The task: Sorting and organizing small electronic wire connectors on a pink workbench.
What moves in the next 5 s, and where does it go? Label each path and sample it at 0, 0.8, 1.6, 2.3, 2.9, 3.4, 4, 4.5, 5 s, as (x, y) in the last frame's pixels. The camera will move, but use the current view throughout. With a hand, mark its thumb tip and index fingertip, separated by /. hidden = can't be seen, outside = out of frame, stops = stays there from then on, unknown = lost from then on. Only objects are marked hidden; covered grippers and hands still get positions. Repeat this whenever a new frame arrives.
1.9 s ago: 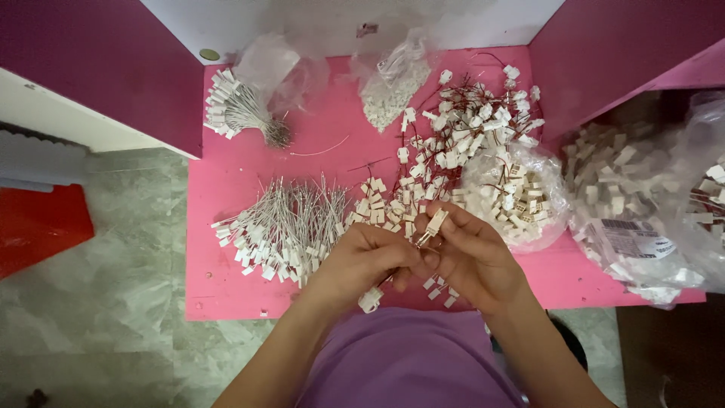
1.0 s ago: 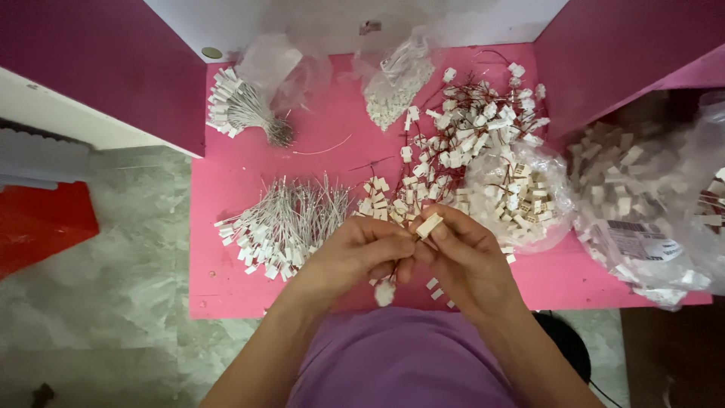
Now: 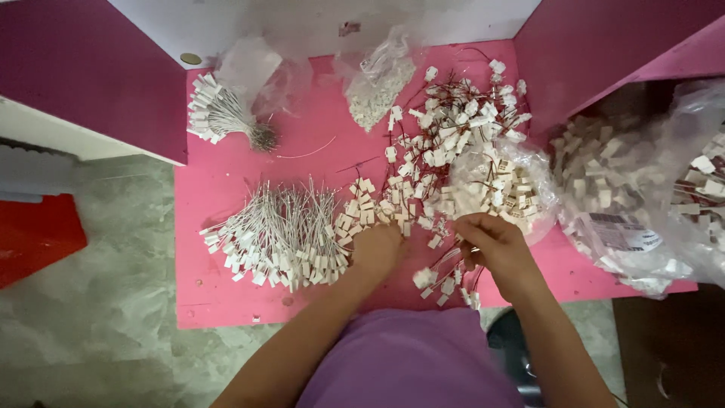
white plug with red wires: (428, 274) hidden hidden hidden hidden (385, 243) (386, 271) (384, 287) (383, 302)
cream connector housing: (460, 236) hidden (417, 238) (419, 227) (416, 232) (430, 227) (418, 233) (402, 247) (385, 263)
white two-wire lead: hidden hidden hidden hidden hidden hidden hidden (340, 249) (358, 244)
left hand: (407, 244)/(393, 238) (398, 237)/(402, 240) (410, 240)/(411, 227) (407, 242)/(409, 224) (404, 244)/(401, 230) (318, 211)/(316, 209) (326, 253)/(315, 258) (329, 257)/(326, 265) (349, 233)/(353, 242)
right hand: (465, 227)/(457, 228) (407, 234)/(399, 240) (422, 228)/(416, 234) (431, 214)/(433, 220) (427, 219)/(434, 226) (436, 211)/(431, 219) (417, 211)/(414, 228) (395, 226)/(396, 243) (369, 247)/(361, 249)

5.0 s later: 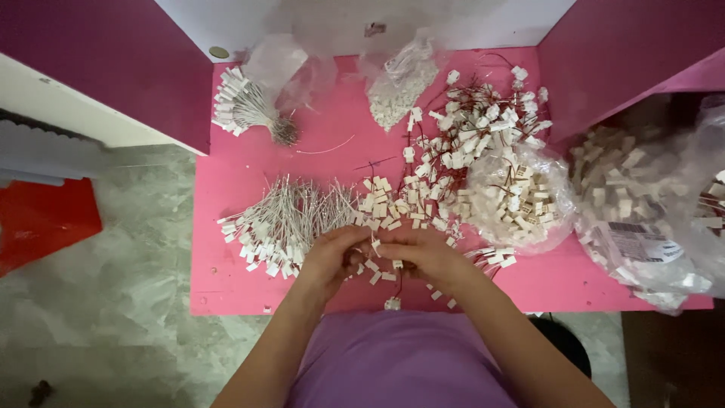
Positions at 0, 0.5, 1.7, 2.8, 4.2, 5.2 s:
white plug with red wires: (393, 301) (429, 303) (437, 285) hidden hidden (492, 269)
cream connector housing: (398, 263) (407, 266) (439, 235) (429, 225) (415, 230) (535, 236)
white two-wire lead: (372, 243) (376, 243) (380, 273) (416, 244) (363, 297) (476, 260)
left hand: (363, 231)/(366, 240) (375, 229)/(378, 232) (394, 239)/(404, 240) (413, 251)/(409, 261) (410, 237)/(407, 248) (430, 241)/(434, 232)
right hand: (382, 245)/(373, 247) (386, 250)/(376, 249) (424, 212)/(415, 213) (437, 204)/(425, 201) (424, 215)/(412, 210) (543, 217)/(530, 230)

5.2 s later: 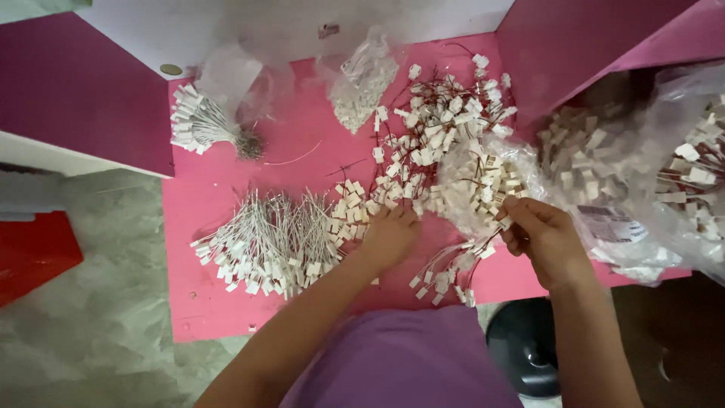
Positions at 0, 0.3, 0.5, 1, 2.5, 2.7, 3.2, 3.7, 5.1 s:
cream connector housing: (505, 222) (453, 236) (431, 232) (424, 217) hidden hidden hidden hidden hidden
white two-wire lead: (451, 252) (429, 259) (403, 258) (399, 228) hidden hidden hidden hidden hidden
left hand: (409, 236)/(413, 227) (409, 218)/(410, 214) (414, 215)/(415, 211) (416, 229)/(416, 214) (339, 220)/(341, 227) (349, 222)/(355, 228) (326, 238)/(318, 244) (360, 231)/(355, 228) (377, 224)/(384, 223)
right hand: (512, 202)/(501, 216) (458, 214)/(448, 224) (430, 219)/(424, 229) (436, 205)/(433, 210) (401, 233)/(404, 238) (364, 236)/(354, 252) (404, 228)/(407, 226) (382, 229)/(394, 221) (400, 206)/(396, 211)

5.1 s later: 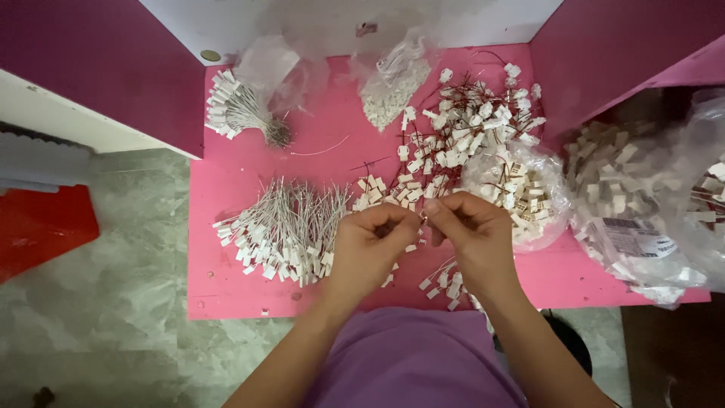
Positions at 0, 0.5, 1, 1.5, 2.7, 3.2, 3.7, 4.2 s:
white plug with red wires: (389, 275) (379, 287) (381, 294) (349, 282) (360, 303) (358, 306) (360, 308) (367, 309)
left hand: (410, 223)/(416, 223) (413, 231)/(421, 235) (411, 235)/(421, 241) (373, 227)/(381, 232) (406, 252)/(412, 259) (402, 248)/(406, 256) (404, 246)/(408, 256) (408, 239)/(414, 253)
right hand: (434, 207)/(428, 211) (430, 209)/(427, 217) (430, 213)/(428, 225) (413, 250)/(412, 242) (428, 249)/(407, 222) (448, 232)/(446, 213) (446, 228)/(444, 200) (435, 233)/(423, 216)

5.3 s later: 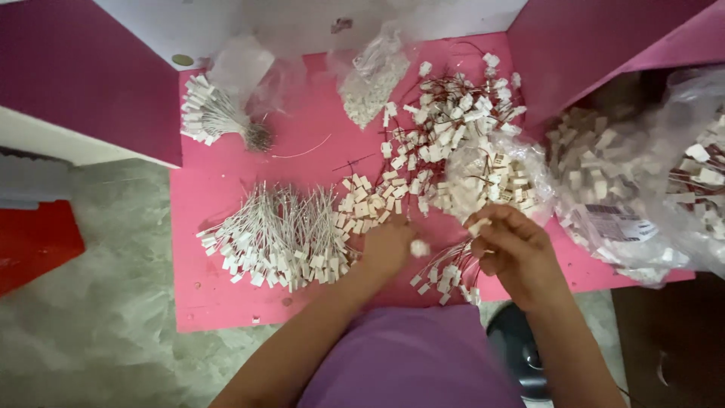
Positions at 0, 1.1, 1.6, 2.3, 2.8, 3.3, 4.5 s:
white plug with red wires: (423, 247) (402, 286) (380, 281) hidden hidden (383, 291) (380, 353)
cream connector housing: (479, 227) (439, 252) (411, 244) (382, 251) (385, 265) (409, 246) (405, 282)
left hand: (409, 244)/(414, 234) (428, 237)/(428, 227) (397, 244)/(400, 228) (377, 267)/(373, 247) (382, 277)/(377, 260) (309, 256)/(297, 255) (339, 217)/(349, 212)
right hand: (487, 225)/(478, 219) (446, 235)/(435, 239) (415, 230)/(407, 236) (398, 241)/(390, 238) (395, 252)/(388, 247) (405, 229)/(408, 241) (392, 261)/(386, 274)

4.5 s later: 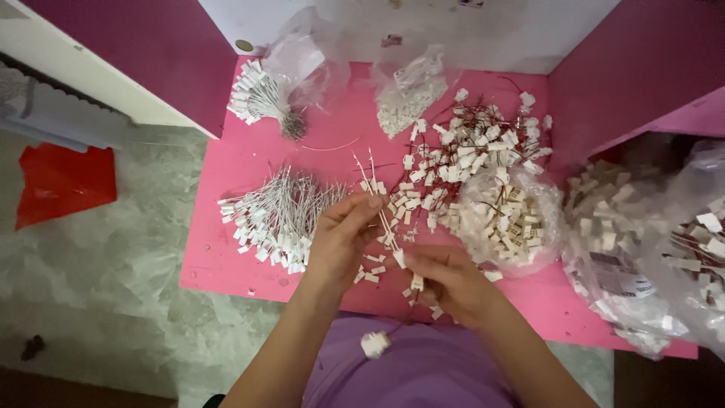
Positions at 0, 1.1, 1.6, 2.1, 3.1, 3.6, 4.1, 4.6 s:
white plug with red wires: (377, 342) (403, 313) hidden hidden hidden hidden (439, 253) hidden
cream connector housing: (417, 282) hidden (478, 251) (492, 264) (475, 254) (460, 261) (481, 257) (483, 278)
white two-wire lead: (383, 219) (404, 214) (420, 281) (422, 289) (462, 266) (447, 267) (434, 268) (449, 286)
left hand: (371, 204)/(381, 202) (401, 209)/(418, 211) (439, 251)/(451, 260) (454, 259)/(461, 272) (452, 274)/(455, 286) (450, 271)/(449, 286) (429, 230)/(431, 238) (408, 239)/(409, 232)
right hand: (410, 259)/(401, 270) (415, 268)/(430, 274) (477, 227)/(461, 219) (491, 242)/(479, 236) (490, 236)/(475, 238) (465, 247)/(455, 244) (486, 245)/(478, 251) (488, 263)/(482, 277)

